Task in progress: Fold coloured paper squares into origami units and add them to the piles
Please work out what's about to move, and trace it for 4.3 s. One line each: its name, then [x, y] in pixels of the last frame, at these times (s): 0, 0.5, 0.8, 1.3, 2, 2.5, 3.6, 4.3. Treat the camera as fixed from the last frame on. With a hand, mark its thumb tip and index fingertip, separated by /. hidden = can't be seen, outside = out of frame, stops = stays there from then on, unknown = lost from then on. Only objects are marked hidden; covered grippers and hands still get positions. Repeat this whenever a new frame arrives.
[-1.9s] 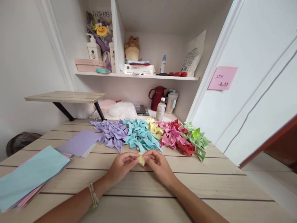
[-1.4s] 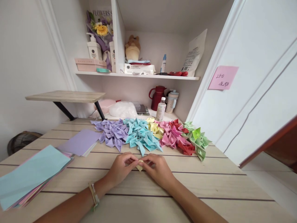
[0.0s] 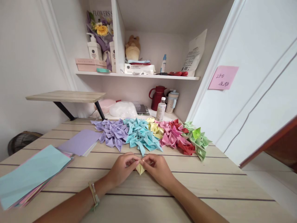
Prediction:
yellow origami unit: [140, 168] [140, 168] [140, 169] [140, 169] [140, 163] [140, 155] [139, 158] [139, 161]
left hand: [140, 162]/[142, 163] [140, 161]/[141, 162] [140, 162]/[141, 166] [140, 162]/[141, 166] [138, 158]/[138, 159] [137, 157]/[137, 150] [136, 157]/[136, 151] [137, 157]/[137, 154]
right hand: [141, 162]/[141, 165] [142, 161]/[141, 164] [141, 162]/[141, 166] [142, 163]/[141, 166] [144, 158]/[144, 161] [149, 153]/[148, 155] [145, 160]/[142, 162] [143, 167]/[143, 156]

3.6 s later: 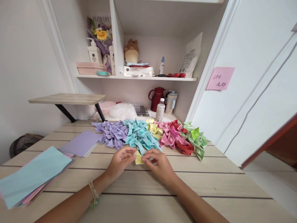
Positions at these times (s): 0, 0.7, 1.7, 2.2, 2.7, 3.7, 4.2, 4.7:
yellow origami unit: [138, 159] [139, 162] [136, 157] [157, 133] [157, 133] [157, 133] [157, 133] hidden
light blue paper square: [32, 173] [32, 173] [32, 173] [32, 173] [32, 173] [72, 173] [140, 152] [138, 146]
left hand: [136, 157]/[135, 151] [136, 157]/[136, 154] [137, 158]/[138, 152] [138, 160]/[140, 154] [132, 153]/[135, 152] [131, 148]/[131, 146] [134, 159]/[134, 149] [132, 152]/[132, 154]
right hand: [144, 160]/[141, 162] [142, 167]/[142, 156] [142, 163]/[140, 159] [161, 141]/[158, 135] [81, 166]/[68, 164] [101, 160]/[98, 158] [156, 154]/[152, 147] [151, 151]/[155, 157]

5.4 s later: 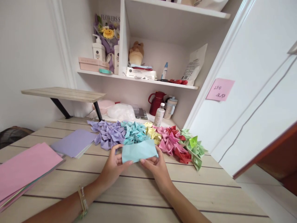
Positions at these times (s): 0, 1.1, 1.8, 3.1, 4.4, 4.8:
light blue paper square: [140, 151] [135, 152] [131, 150] [130, 151] [135, 154] [140, 164]
left hand: [132, 161]/[124, 147] [134, 164]/[131, 157] [122, 150]/[121, 148] [132, 158]/[131, 161] [132, 160]/[131, 155] [134, 162]/[133, 168]
right hand: [143, 160]/[153, 146] [150, 153]/[155, 144] [138, 173]/[135, 160] [141, 162]/[143, 162] [142, 162]/[143, 156] [145, 157]/[143, 153]

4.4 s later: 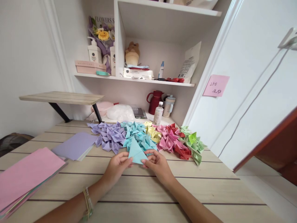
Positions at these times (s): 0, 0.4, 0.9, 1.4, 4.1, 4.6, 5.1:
light blue paper square: [136, 154] [141, 163] [142, 164] [144, 169] [136, 157] [139, 162] [140, 172]
left hand: [134, 159]/[132, 155] [136, 161]/[135, 167] [136, 161]/[135, 166] [139, 166]/[138, 170] [130, 154]/[127, 165] [133, 157]/[128, 168] [134, 160]/[133, 171]
right hand: [143, 161]/[145, 155] [147, 156]/[144, 152] [147, 158]/[148, 154] [150, 152]/[145, 157] unknown

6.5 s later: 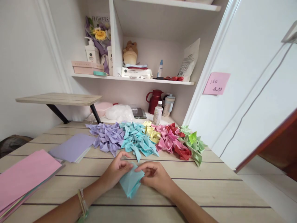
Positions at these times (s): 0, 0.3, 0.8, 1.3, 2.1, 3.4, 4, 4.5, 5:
light blue paper square: [131, 181] [137, 171] [137, 171] [138, 170] [136, 165] [136, 168] [133, 162] stops
left hand: [133, 164]/[130, 159] [133, 166]/[134, 164] [132, 162]/[134, 165] [134, 166]/[134, 158] [134, 171]/[135, 160] [131, 163]/[129, 168] [132, 165]/[133, 157] [133, 164]/[136, 157] [134, 165]/[136, 157]
right hand: [139, 182]/[134, 173] [141, 173]/[139, 167] [142, 166]/[142, 169] [144, 161]/[142, 156] [141, 168]/[138, 162] [141, 168]/[140, 169] [138, 170]/[135, 163] [138, 168]/[137, 161] [141, 167]/[135, 158]

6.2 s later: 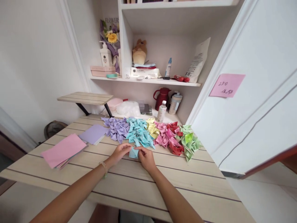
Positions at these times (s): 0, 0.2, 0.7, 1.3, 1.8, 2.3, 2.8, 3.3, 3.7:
right hand: [139, 153]/[135, 150] [139, 153]/[135, 148] [137, 156]/[138, 151] [136, 155]/[136, 153] [140, 156]/[136, 153] [135, 158]/[134, 153] [139, 152]/[139, 150] [138, 151]/[138, 153] [139, 152]/[140, 147]

